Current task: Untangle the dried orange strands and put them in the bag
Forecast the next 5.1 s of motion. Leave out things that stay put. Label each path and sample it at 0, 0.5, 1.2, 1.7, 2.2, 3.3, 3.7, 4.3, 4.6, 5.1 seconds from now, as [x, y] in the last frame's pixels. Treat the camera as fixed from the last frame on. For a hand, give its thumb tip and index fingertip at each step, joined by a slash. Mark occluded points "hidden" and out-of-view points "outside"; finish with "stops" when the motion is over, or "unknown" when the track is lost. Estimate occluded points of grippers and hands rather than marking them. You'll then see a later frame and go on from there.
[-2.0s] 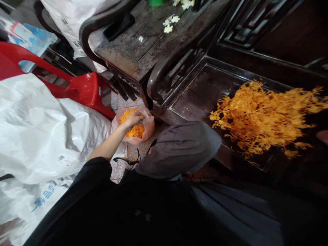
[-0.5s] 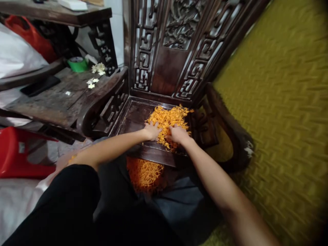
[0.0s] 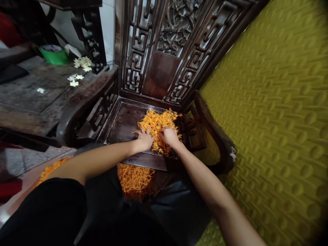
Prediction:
tangled pile of orange strands: [159, 126] [157, 129] [158, 129] [174, 115] [165, 130] stops
branching orange sprig: hidden hidden hidden [242, 47] outside [166, 120] [167, 125] [158, 130] [157, 131] [161, 129]
left hand: [151, 144]/[154, 137] [150, 143]/[152, 140] [146, 147]/[151, 141] [147, 148]/[151, 140] [152, 145]/[152, 140] [165, 114]/[163, 117] [167, 120]/[160, 130] [168, 132]/[153, 143] [163, 125]/[154, 136] [165, 124]/[159, 135]
right hand: [161, 131]/[162, 133] [158, 132]/[159, 132] [169, 114]/[169, 116] outside outside [184, 115]/[185, 105] [187, 115]/[184, 116] [196, 112]/[198, 113] [185, 116]/[185, 112] [177, 115]/[170, 122]

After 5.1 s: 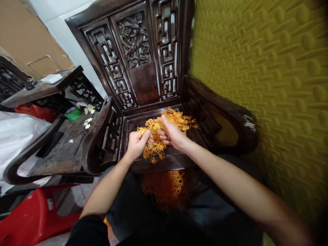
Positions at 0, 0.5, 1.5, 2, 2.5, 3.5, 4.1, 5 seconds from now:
branching orange sprig: [152, 135] [152, 140] [148, 136] [144, 138] [149, 147] [142, 151] [151, 134] [156, 143]
left hand: [151, 130]/[153, 140] [148, 129]/[147, 142] [142, 124]/[142, 136] [147, 136]/[141, 149] [157, 147]/[147, 154] [150, 131]/[146, 143] [146, 121]/[148, 131] [157, 142]/[145, 138]
right hand: [160, 117]/[160, 125] [161, 117]/[165, 127] [159, 120]/[158, 126] [173, 108]/[170, 107] [158, 139]/[168, 141] [203, 92]/[196, 98] [158, 124]/[156, 126] [166, 123]/[168, 128]

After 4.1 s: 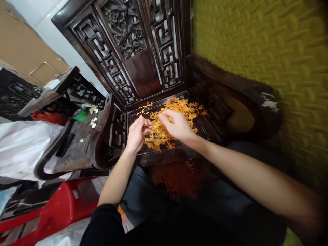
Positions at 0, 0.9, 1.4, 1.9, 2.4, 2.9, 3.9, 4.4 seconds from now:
branching orange sprig: [151, 128] [158, 136] [148, 129] [144, 126] [143, 127] [142, 126] [137, 124] [143, 125]
handful of small orange pieces: hidden hidden hidden [181, 103] [206, 79] [194, 86] [189, 99] [162, 119]
left hand: [144, 115]/[147, 125] [158, 135]/[145, 133] [153, 128]/[141, 129] [146, 122]/[134, 125] [145, 126]/[131, 129] [145, 128]/[131, 130] [137, 125]/[126, 128] [143, 125]/[132, 127]
right hand: [158, 116]/[157, 119] [167, 115]/[169, 120] [153, 132]/[153, 130] [178, 99]/[172, 93] [205, 72]/[202, 78] [196, 75]/[191, 89] [182, 95]/[179, 86] [153, 122]/[152, 125]

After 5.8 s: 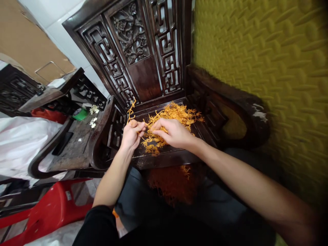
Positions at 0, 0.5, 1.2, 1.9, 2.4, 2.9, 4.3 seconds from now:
branching orange sprig: [146, 131] [135, 127] [141, 134] [139, 131] [142, 131] [136, 127] [131, 136]
left hand: [147, 124]/[135, 128] [135, 119]/[127, 125] [137, 120]/[129, 126] [136, 121]/[129, 126] [139, 121]/[132, 127] [136, 119]/[129, 125] [129, 121]/[123, 124]
right hand: [153, 131]/[154, 132] [157, 124]/[153, 122] [156, 123]/[157, 125] [159, 122]/[162, 126] [150, 138]/[149, 135] unknown

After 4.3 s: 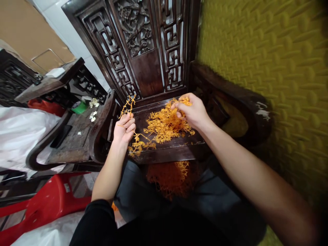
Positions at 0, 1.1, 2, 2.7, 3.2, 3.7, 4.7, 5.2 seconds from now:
branching orange sprig: [133, 130] [128, 129] [127, 128] [128, 127] [130, 124] [135, 123] [138, 125] [155, 124]
handful of small orange pieces: [183, 103] [169, 124] hidden [162, 120] hidden hidden [158, 131] [164, 125]
left hand: [131, 115]/[125, 118] [121, 114]/[119, 116] [119, 113]/[115, 116] [121, 114]/[118, 116] [122, 111]/[119, 113] [125, 110]/[124, 112] [129, 112]/[127, 113] [157, 122]/[155, 120]
right hand: [175, 102]/[179, 100] [164, 120]/[159, 113] [157, 117]/[159, 120] [154, 119]/[158, 122] [182, 104]/[181, 102] [152, 121]/[149, 119] [149, 134]/[147, 127] [155, 127]/[156, 129]

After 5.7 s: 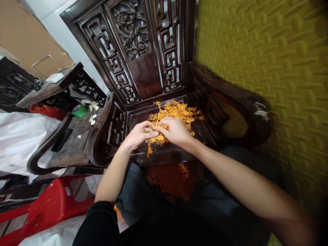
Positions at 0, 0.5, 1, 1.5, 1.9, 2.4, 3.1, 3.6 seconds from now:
branching orange sprig: [155, 130] [158, 114] [149, 118] [155, 123] [153, 122] [133, 112] [143, 122] [156, 126]
handful of small orange pieces: [165, 126] [165, 121] [166, 121] hidden hidden hidden [167, 127] [167, 120]
left hand: [159, 134]/[155, 129] [150, 123]/[145, 118] [141, 117]/[139, 116] [152, 121]/[150, 118] [152, 122]/[148, 119] [131, 114]/[126, 115] [141, 121]/[136, 116] [162, 130]/[162, 129]
right hand: [155, 127]/[158, 130] [158, 120]/[156, 120] [163, 118]/[159, 117] [157, 126]/[157, 126] [153, 119]/[156, 125] [170, 113]/[173, 116] [162, 111]/[160, 121] [157, 120]/[159, 121]

